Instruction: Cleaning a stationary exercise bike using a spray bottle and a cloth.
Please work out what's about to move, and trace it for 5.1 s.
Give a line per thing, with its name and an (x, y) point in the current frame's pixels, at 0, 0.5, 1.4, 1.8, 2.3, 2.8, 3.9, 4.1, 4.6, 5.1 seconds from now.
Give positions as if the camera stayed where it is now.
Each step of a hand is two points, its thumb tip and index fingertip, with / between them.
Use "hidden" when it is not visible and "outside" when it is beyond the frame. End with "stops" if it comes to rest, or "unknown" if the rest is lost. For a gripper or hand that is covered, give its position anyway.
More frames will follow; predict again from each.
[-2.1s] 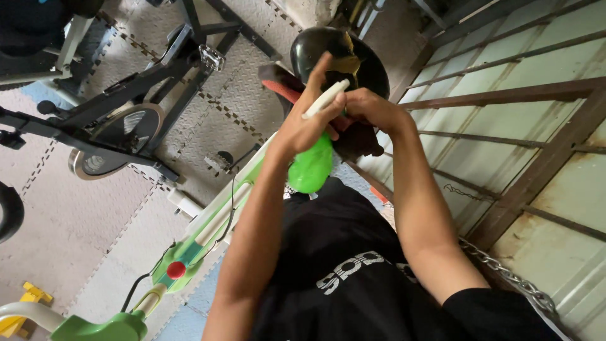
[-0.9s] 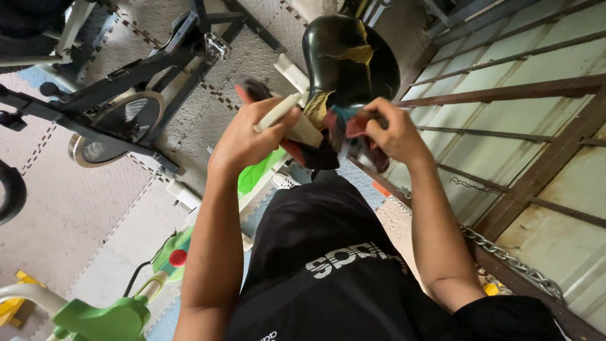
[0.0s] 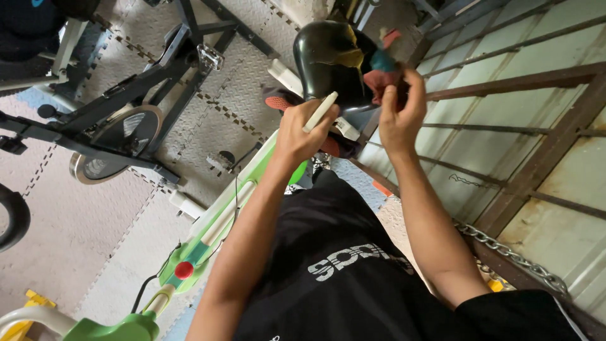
green spray bottle with white trigger: (301, 156) (298, 156) (298, 162) (299, 165) (300, 165) (300, 163) (302, 158) (302, 155) (294, 163) (286, 157)
multicolored cleaning cloth: (384, 74) (336, 65) (345, 74) (356, 86) (339, 83) (332, 59) (318, 48) (312, 34) (318, 36) (337, 24)
red and black seat cover: (308, 121) (303, 125) (298, 125) (302, 128) (302, 129) (298, 129) (299, 125) (298, 125) (297, 129) (290, 124)
left hand: (336, 109)/(327, 115) (310, 105)/(309, 113) (312, 107)/(306, 120) (314, 106)/(306, 121) (315, 106)/(307, 123) (314, 109)/(306, 125) (313, 104)/(307, 119) (312, 104)/(306, 119) (305, 103)/(300, 121) (304, 101)/(299, 115)
right hand: (393, 85)/(401, 69) (318, 96)/(312, 72) (329, 86)/(326, 70) (340, 103)/(339, 86) (332, 93)/(330, 84) (309, 88)/(308, 86) (309, 84)/(294, 81) (292, 64)/(286, 62) (302, 60)/(298, 49) (286, 18)/(292, 15)

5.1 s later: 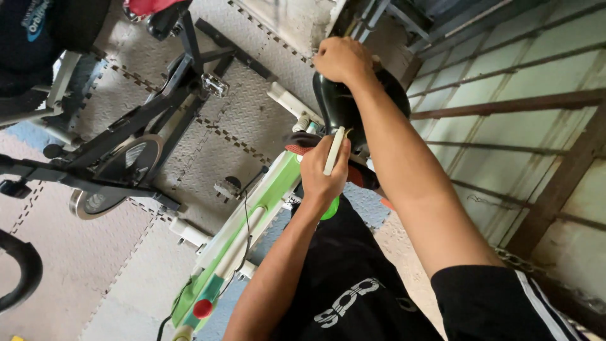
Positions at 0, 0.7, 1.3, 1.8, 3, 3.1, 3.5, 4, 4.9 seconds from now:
green spray bottle with white trigger: (329, 194) (336, 191) (374, 161) (370, 145) (375, 152) (375, 151) (368, 170) (302, 224) (294, 261)
multicolored cleaning cloth: (365, 61) (356, 90) (424, 50) (413, 92) (406, 94) (412, 107) (393, 172) (364, 169) (308, 201)
red and black seat cover: (331, 161) (332, 160) (347, 125) (341, 119) (341, 117) (344, 116) (360, 114) (354, 115) (365, 113)
left hand: (347, 139)/(339, 152) (351, 145)/(342, 156) (422, 83)/(402, 98) (420, 62)/(398, 90) (437, 75)/(411, 96) (435, 75)/(407, 97) (427, 95)/(400, 115) (327, 171)/(318, 176) (293, 218)/(285, 211)
right hand: (314, 56)/(319, 53) (324, 117)/(317, 107) (424, 62)/(421, 44) (412, 98)/(413, 88) (416, 98)/(402, 101) (414, 114)/(408, 105) (389, 172)/(404, 151) (360, 177)/(375, 152) (307, 209)/(303, 185)

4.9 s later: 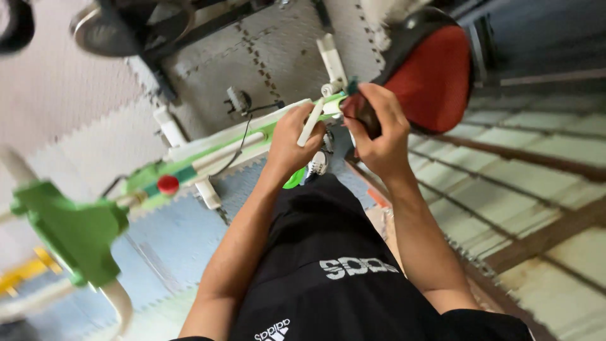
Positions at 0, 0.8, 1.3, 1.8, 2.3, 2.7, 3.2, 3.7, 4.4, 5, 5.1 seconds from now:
green spray bottle with white trigger: (298, 169) (240, 279) (188, 340) outside outside outside outside outside outside outside outside
multicolored cleaning cloth: (358, 106) (221, 223) (200, 270) (148, 311) (131, 324) (128, 318) (136, 311) (128, 316) (148, 313) (162, 340) outside
left hand: (321, 127)/(316, 117) (216, 257)/(203, 248) (174, 330)/(155, 321) outside outside outside outside outside outside outside outside
right hand: (349, 117)/(365, 85) (230, 231)/(207, 217) (185, 274)/(176, 247) (126, 301)/(124, 295) (95, 313)/(92, 299) (92, 300)/(93, 301) (99, 296)/(102, 294) (94, 301)/(98, 301) (112, 303)/(122, 303) (130, 331)/(140, 329) (129, 335)/(137, 333)

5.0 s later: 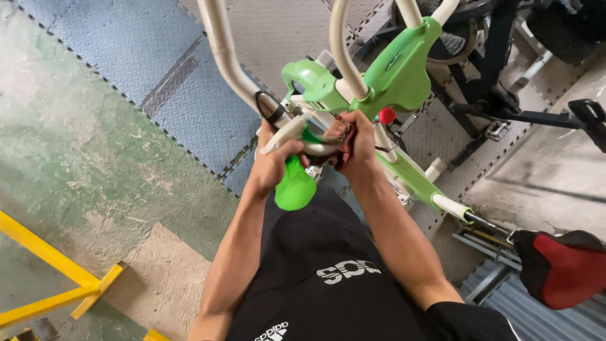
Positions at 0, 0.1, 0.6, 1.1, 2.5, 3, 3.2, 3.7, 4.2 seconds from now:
green spray bottle with white trigger: (294, 176) (293, 177) (287, 172) (199, 145) outside outside outside outside outside
multicolored cleaning cloth: (337, 148) (336, 150) (335, 155) (313, 131) outside outside outside outside outside
left hand: (300, 145)/(288, 111) (296, 148)/(288, 117) (293, 148)/(283, 113) (211, 138)/(223, 79) outside outside outside outside outside
right hand: (346, 115)/(348, 123) (345, 116)/(346, 122) (347, 114)/(332, 121) (359, 114)/(320, 94) outside outside outside outside outside

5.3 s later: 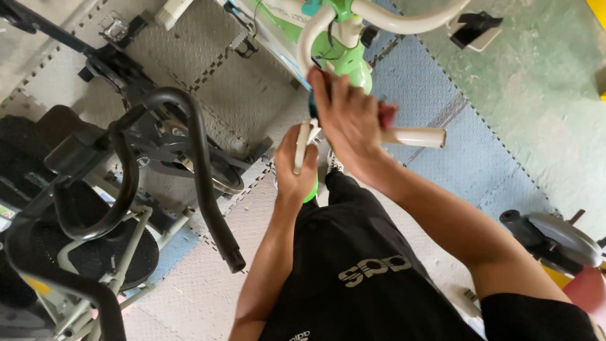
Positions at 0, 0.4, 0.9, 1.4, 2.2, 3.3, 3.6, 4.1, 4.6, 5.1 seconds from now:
green spray bottle with white trigger: (306, 173) (312, 181) (340, 181) (354, 175) (337, 131) (385, 111) (378, 115) (385, 121) (372, 146) (346, 164)
multicolored cleaning cloth: (365, 104) (340, 85) (380, 143) (379, 132) (382, 126) (408, 93) (386, 76) (358, 77) (347, 95) (344, 95)
left hand: (309, 146)/(309, 125) (317, 154)/(315, 134) (341, 155)/(337, 140) (355, 144)/(346, 130) (374, 106)/(368, 103) (384, 93)/(378, 81) (375, 100)/(367, 90) (383, 112)/(372, 106) (374, 127)/(364, 122) (351, 148)/(341, 142)
right hand: (333, 101)/(317, 65) (340, 123)/(332, 103) (382, 160)/(369, 146) (390, 133)/(370, 123) (381, 134)/(382, 118) (418, 102)/(408, 85) (386, 90)/(375, 78) (368, 96)/(354, 95) (361, 102)/(353, 100) (356, 113)/(341, 104)

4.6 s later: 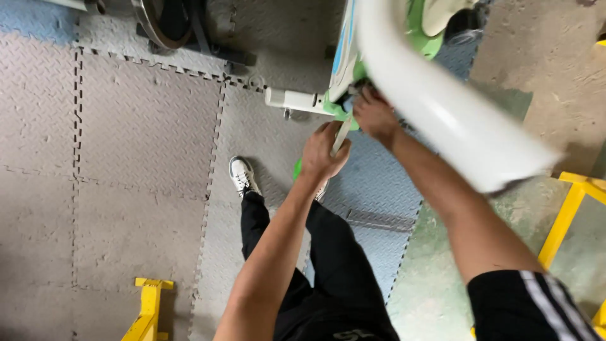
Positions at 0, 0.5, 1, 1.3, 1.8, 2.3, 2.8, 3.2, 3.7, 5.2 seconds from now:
green spray bottle with white trigger: (320, 153) (278, 144) (283, 142) (289, 138) (295, 130) (291, 128) (293, 130) (292, 132) (291, 136) (292, 123)
multicolored cleaning cloth: (360, 93) (356, 95) (345, 107) (348, 105) (348, 107) (352, 98) (355, 98) (355, 104) (352, 102) (337, 87)
left hand: (345, 140)/(343, 123) (302, 135)/(301, 118) (301, 139)/(301, 124) (306, 135)/(308, 121) (309, 127)/(310, 112) (302, 125)/(304, 112) (305, 127)/(306, 113) (303, 130)/(304, 116) (302, 134)/(304, 119) (298, 120)/(300, 107)
right hand: (361, 116)/(358, 105) (344, 124)/(344, 100) (331, 121)/(334, 107) (337, 122)/(346, 105) (334, 117)/(340, 102) (339, 106)/(356, 91) (352, 106)/(359, 89) (333, 116)/(343, 112) (358, 114)/(361, 115) (334, 108)/(332, 93)

